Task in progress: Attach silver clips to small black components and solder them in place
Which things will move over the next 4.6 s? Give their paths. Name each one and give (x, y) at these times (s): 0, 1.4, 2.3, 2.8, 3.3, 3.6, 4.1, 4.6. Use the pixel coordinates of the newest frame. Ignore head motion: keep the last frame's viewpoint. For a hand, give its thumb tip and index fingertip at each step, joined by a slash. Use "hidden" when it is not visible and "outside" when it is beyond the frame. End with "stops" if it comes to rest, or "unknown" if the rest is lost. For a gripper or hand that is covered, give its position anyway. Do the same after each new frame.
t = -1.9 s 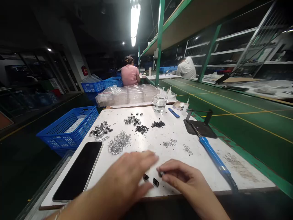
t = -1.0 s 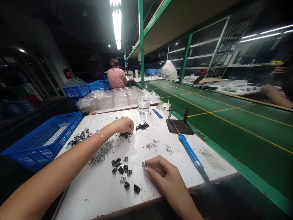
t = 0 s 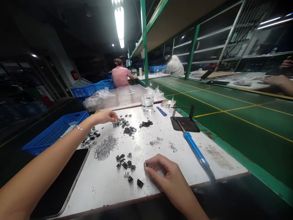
small black and silver component: (145, 165) (145, 167) (145, 168) (146, 168) (147, 166) (145, 164) (142, 162) (125, 171)
left hand: (118, 121)/(117, 121) (157, 140)/(153, 141) (165, 144)/(162, 144) (175, 144)/(175, 146) (171, 130)/(173, 131) (157, 156)/(157, 152) (123, 173)/(125, 165) (122, 172)/(124, 169)
right hand: (147, 167)/(146, 165) (148, 169)/(146, 167) (149, 171)/(145, 166) (148, 171)/(145, 167) (148, 168)/(146, 165) (148, 166)/(148, 162) (144, 167)/(145, 164) (127, 174)/(126, 168)

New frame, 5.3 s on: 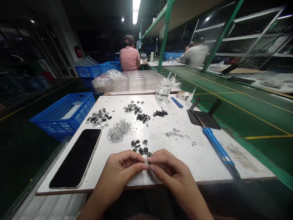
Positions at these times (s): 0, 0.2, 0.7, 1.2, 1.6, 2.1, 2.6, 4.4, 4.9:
small black and silver component: (147, 163) (147, 162) (144, 158) (140, 156) (143, 157) (142, 157) (143, 157) (133, 151) (127, 150)
left hand: (148, 164)/(146, 162) (146, 165)/(146, 161) (144, 162)/(143, 158) (141, 156)/(139, 155) (143, 160)/(140, 156) (142, 160)/(140, 155) (141, 160)/(142, 156) (130, 151)/(130, 149) (125, 146)/(126, 148)
right hand: (151, 166)/(148, 162) (151, 165)/(150, 160) (149, 161)/(145, 158) (149, 168)/(150, 147) (147, 159)/(143, 154) stops

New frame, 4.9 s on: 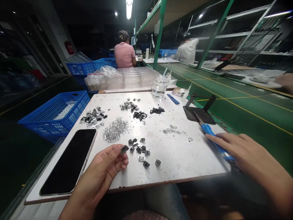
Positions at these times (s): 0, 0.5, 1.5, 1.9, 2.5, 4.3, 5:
small black and silver component: (124, 150) (125, 148) (135, 153) (145, 160) (147, 161) (129, 146) (137, 154)
blue soldering iron: (213, 138) (211, 162) (181, 160) (166, 160) (168, 160) (181, 156) (156, 156)
left hand: (121, 146)/(123, 148) (123, 145)/(125, 148) (134, 157)/(129, 150) (139, 167)/(143, 160) (139, 167)/(145, 165) (129, 148)/(126, 143) (135, 159)/(134, 155)
right hand: (227, 147)/(207, 138) (204, 167)/(206, 165) (162, 161)/(165, 158) (150, 164)/(154, 157) (153, 164)/(156, 160) (175, 166)/(177, 159) (142, 158)/(145, 152)

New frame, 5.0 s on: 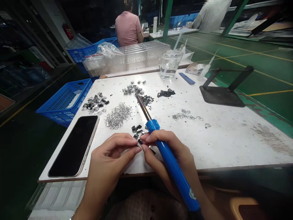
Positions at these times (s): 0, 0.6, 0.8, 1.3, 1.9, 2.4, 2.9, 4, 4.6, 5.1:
small black and silver component: (140, 143) (144, 147) (144, 147) (131, 135) (124, 131) (124, 131) (125, 132) (125, 131) (128, 131) (143, 146)
blue soldering iron: (163, 147) (164, 150) (164, 150) (183, 151) (192, 175) (190, 176) (190, 176) (198, 180) (205, 163) (167, 149)
left hand: (138, 148)/(136, 143) (139, 152)/(140, 151) (139, 153)/(142, 151) (129, 135)/(128, 130) (119, 130)/(122, 128) (121, 130)/(123, 127) (122, 129)/(123, 128) (122, 129)/(123, 127) (125, 130)/(125, 128) (140, 154)/(139, 143)
right hand: (146, 148)/(149, 141) (148, 155)/(152, 153) (148, 155)/(151, 152) (162, 150)/(163, 145) (202, 184)/(197, 174) (197, 182)/(189, 174) (193, 182)/(188, 174) (208, 185)/(203, 177) (207, 167)/(208, 152) (150, 151)/(149, 142)

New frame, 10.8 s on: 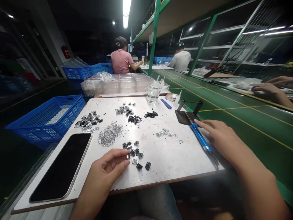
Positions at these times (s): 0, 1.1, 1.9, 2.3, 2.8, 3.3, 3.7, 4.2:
small black and silver component: (129, 156) (152, 158) (145, 150) (143, 157) (140, 154) (138, 159) (137, 160) (138, 162)
thin silver wire clip: hidden hidden (130, 138) (136, 153) (136, 155) (136, 159) hidden hidden
left hand: (129, 159)/(128, 152) (127, 132)/(122, 133) (129, 138)/(129, 135) (137, 157)/(136, 152) (135, 155)/(136, 155) (138, 158)/(133, 166) (138, 160)/(133, 167) (139, 161)/(134, 168)
right hand: (210, 129)/(196, 122) (155, 162)/(151, 158) (147, 151)/(146, 148) (145, 159)/(144, 156) (143, 158)/(142, 154) (140, 162)/(138, 158) (141, 163)/(138, 160) (142, 165)/(140, 164)

